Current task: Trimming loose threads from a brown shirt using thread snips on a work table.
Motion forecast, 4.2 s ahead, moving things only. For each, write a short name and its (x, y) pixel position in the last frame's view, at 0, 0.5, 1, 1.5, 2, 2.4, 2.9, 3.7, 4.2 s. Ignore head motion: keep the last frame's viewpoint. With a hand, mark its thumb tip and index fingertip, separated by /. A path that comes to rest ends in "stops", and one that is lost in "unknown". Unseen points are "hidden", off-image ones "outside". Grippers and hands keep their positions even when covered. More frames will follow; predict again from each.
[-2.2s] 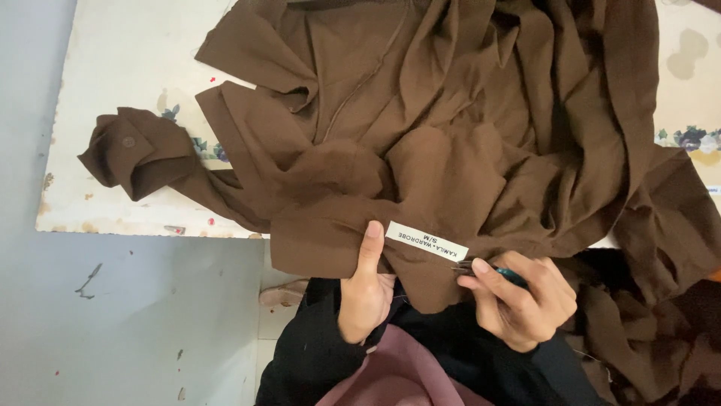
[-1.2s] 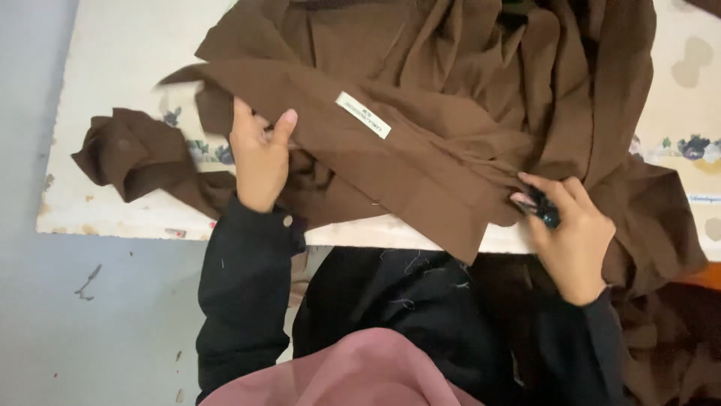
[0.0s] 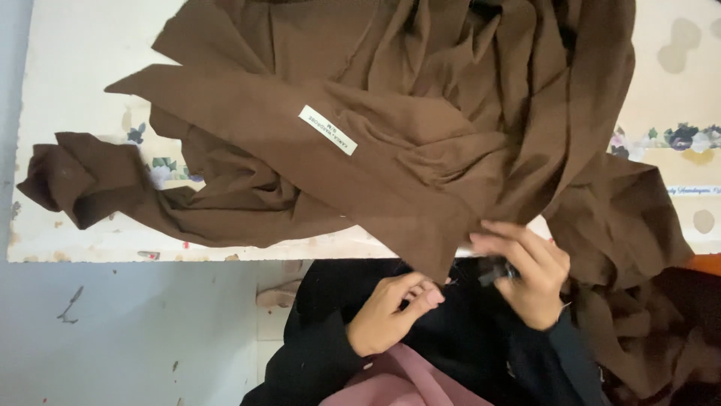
brown shirt with white label: (406, 118) (408, 142) (406, 140) (401, 138) (413, 142) (417, 144) (409, 145) stops
black and teal thread snips: (499, 271) (536, 348) (551, 353) (498, 326) (499, 289) (481, 276) (473, 266) (429, 302) (549, 302)
left hand: (438, 293)/(441, 301) (418, 284)/(422, 266) (417, 297)/(423, 270) (387, 271)/(365, 219) (391, 271)/(389, 252) (394, 276)/(394, 258) (396, 275)/(396, 260) (377, 304)/(407, 279) (319, 233)/(351, 231)
right hand: (509, 244)/(475, 240) (503, 328)/(497, 306) (527, 335)/(500, 334) (486, 302)/(460, 287) (447, 261)/(451, 238) (444, 247)/(442, 262) (453, 271)/(462, 246) (387, 284)/(404, 254) (512, 273)/(500, 291)

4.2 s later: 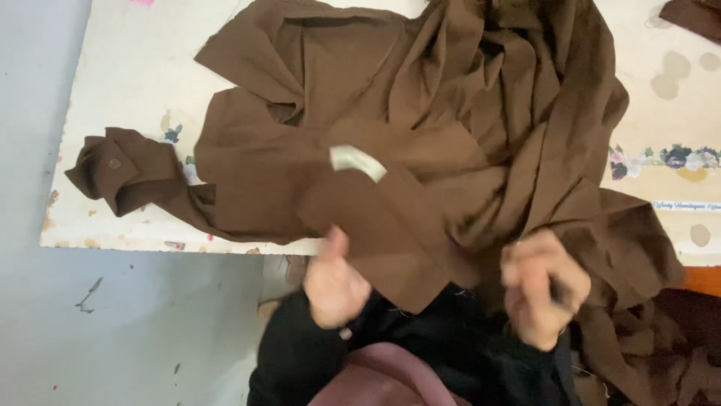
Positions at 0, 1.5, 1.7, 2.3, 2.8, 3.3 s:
brown shirt with white label: (422, 152) (425, 157) (422, 155) (403, 134) (372, 186) (381, 198)
black and teal thread snips: (557, 291) (500, 297) (495, 293) (546, 248) (667, 260) (616, 210)
left hand: (336, 232)/(367, 230) (406, 257)/(396, 218) (404, 257)/(398, 222) (346, 193)/(400, 252) (528, 331)/(577, 165) (256, 96)/(183, 129)
right hand: (522, 264)/(510, 283) (484, 297)/(506, 282) (484, 293)/(499, 283) (477, 267)/(482, 202) (537, 272)/(571, 272) (537, 235)/(549, 224)

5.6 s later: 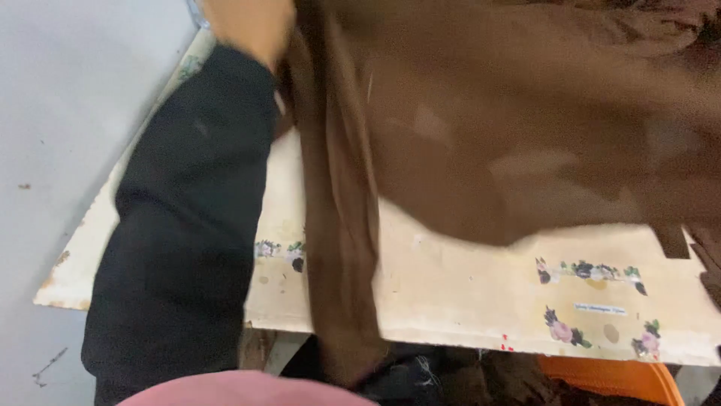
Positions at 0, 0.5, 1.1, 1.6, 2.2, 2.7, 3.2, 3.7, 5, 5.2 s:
brown shirt with white label: (473, 113) (418, 182) (399, 213) (402, 231) (403, 219) (380, 210) (369, 210) (379, 205) (423, 236) (417, 241)
black and teal thread snips: hidden hidden hidden (532, 323) (373, 273) (402, 327) (413, 265) (404, 218) (436, 220) (451, 223)
left hand: (304, 53)/(285, 68) (259, 237)/(258, 244) (287, 287)/(293, 271) (330, 344)/(326, 319) (350, 207)/(337, 193) (295, 154)/(317, 161) (313, 170)/(327, 179) (334, 186)/(329, 202) (410, 264)/(407, 268) (382, 294)/(373, 310)

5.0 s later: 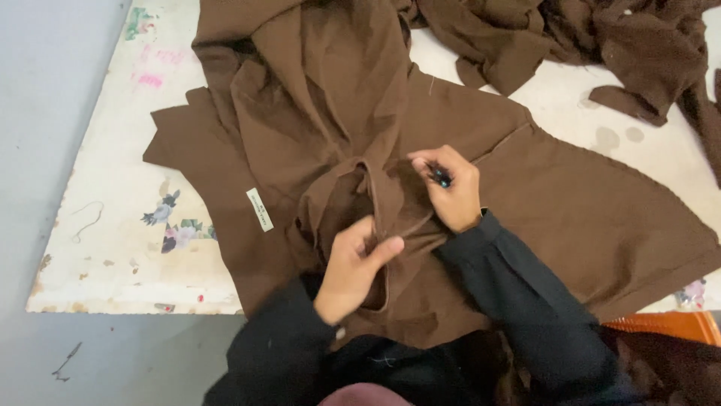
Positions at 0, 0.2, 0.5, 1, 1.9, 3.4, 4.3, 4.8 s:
brown shirt with white label: (422, 197) (416, 204) (403, 205) (403, 208) (374, 193) (372, 211) (359, 200) (409, 222)
black and teal thread snips: (438, 175) (456, 179) (483, 252) (384, 308) (549, 263) (669, 366) (621, 290) (591, 244)
left hand: (407, 234)/(404, 237) (379, 268)/(371, 285) (358, 278)/(360, 295) (354, 284)/(358, 303) (301, 188)/(281, 172) (187, 284)/(177, 288) (231, 321)/(241, 301) (276, 268)/(237, 242)
right hand: (413, 161)/(409, 156) (444, 164)/(436, 148) (459, 247)/(430, 231) (381, 295)/(366, 299) (535, 258)/(544, 245) (636, 351)/(652, 348) (632, 274)/(639, 265) (577, 234)/(600, 204)

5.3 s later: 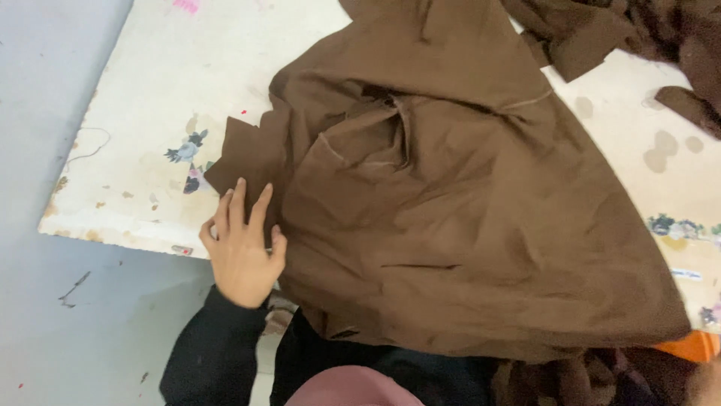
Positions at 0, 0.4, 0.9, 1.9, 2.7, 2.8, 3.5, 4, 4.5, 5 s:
brown shirt with white label: (451, 197) (448, 201) (433, 198) (441, 200) (468, 252) (478, 253) (460, 220) (454, 213) stops
black and teal thread snips: (638, 259) (644, 267) (637, 262) (410, 253) (720, 372) outside (471, 307) (479, 304) (442, 285) (423, 262)
left hand: (275, 227)/(268, 188) (389, 184)/(383, 154) (449, 335)/(444, 311) (324, 253)/(329, 238) (338, 221)/(324, 246) (375, 157)/(355, 169) (324, 239)/(308, 223) (428, 247)/(411, 257) (399, 263)/(405, 279) (405, 265)/(405, 281)
right hand: (584, 228)/(585, 200) (625, 250)/(643, 224) (634, 263)/(640, 241) (409, 264)/(408, 236) (695, 299)/outside (720, 240)/outside (445, 279)/(450, 282) (454, 279)/(460, 277) (429, 278)/(447, 268) (426, 266)/(432, 262)

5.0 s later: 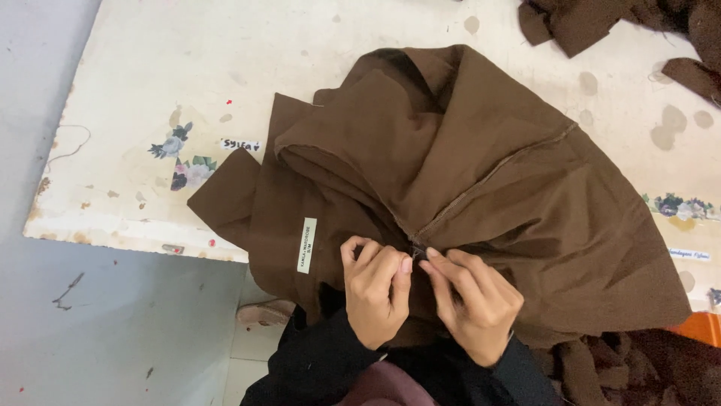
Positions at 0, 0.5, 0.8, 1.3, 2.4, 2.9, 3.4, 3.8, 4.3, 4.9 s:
brown shirt with white label: (451, 203) (449, 196) (452, 202) (407, 209) (352, 234) (481, 267) (458, 241) (456, 243) (461, 235) (470, 229)
black and teal thread snips: (424, 254) (502, 255) (482, 282) (624, 219) (558, 227) (581, 230) (601, 232) (615, 234) (509, 146) (516, 150)
left hand: (405, 259)/(405, 274) (272, 262)/(220, 282) (412, 237)/(394, 234) (294, 259)/(298, 277) (151, 278)/(131, 258) (296, 270)/(243, 255) (341, 240)/(333, 222) (341, 236)/(326, 212) (445, 170)/(434, 123) (437, 158)/(428, 148)
right hand: (427, 258)/(433, 254) (477, 249)/(503, 234) (463, 258)/(478, 246) (602, 193)/(609, 175) (542, 211)/(540, 213) unknown

